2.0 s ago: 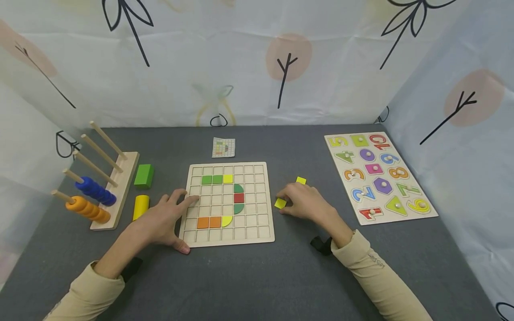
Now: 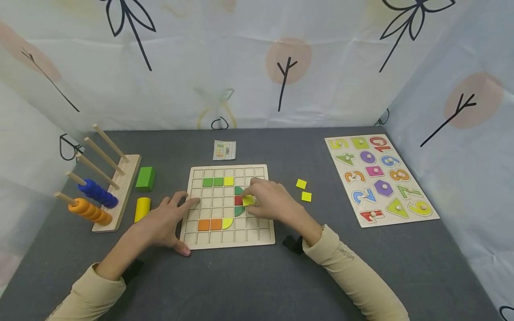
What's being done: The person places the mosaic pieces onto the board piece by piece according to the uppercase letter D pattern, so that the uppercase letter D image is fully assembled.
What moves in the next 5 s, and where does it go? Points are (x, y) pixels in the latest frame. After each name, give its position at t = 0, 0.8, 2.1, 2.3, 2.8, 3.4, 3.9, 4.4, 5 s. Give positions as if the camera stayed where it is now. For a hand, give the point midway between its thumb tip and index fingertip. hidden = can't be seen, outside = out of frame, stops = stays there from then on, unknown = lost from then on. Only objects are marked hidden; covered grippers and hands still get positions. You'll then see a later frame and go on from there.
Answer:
yellow square mosaic tile: (248, 202) (211, 210) (205, 212) stops
right hand: (245, 203) (205, 213) (203, 213) (204, 213) (224, 197) (265, 184) (288, 183) (296, 186) (297, 186)

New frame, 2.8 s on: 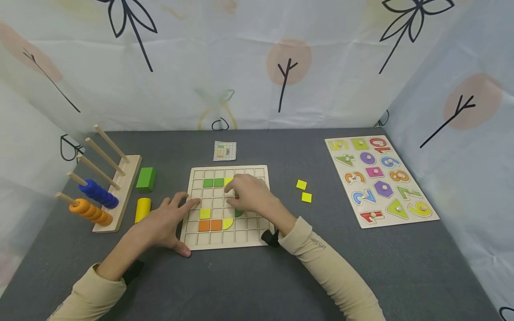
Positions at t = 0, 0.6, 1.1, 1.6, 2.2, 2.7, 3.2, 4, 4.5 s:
yellow square mosaic tile: (301, 185) (301, 185) (301, 185) (301, 184) (301, 184) (299, 185) (289, 184) (250, 186) (224, 193)
right hand: (224, 198) (265, 185) (288, 184) (296, 186) (297, 187) (295, 187) (286, 185) (246, 187) (219, 195)

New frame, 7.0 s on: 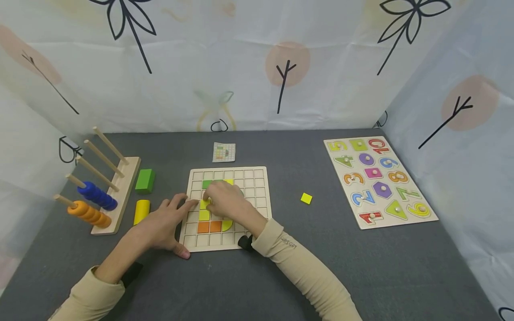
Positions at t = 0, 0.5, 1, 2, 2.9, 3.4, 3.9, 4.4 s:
right hand: (205, 204) (205, 205) (205, 205) (230, 195) (296, 199) (303, 200) (303, 199) (298, 196)

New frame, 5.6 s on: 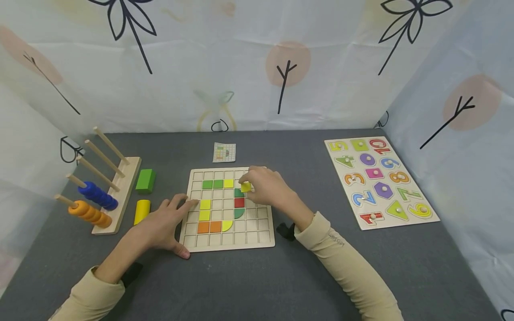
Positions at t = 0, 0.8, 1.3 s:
yellow square mosaic tile: (246, 187) (211, 190) (205, 193)
right hand: (243, 189) (208, 191) (202, 195)

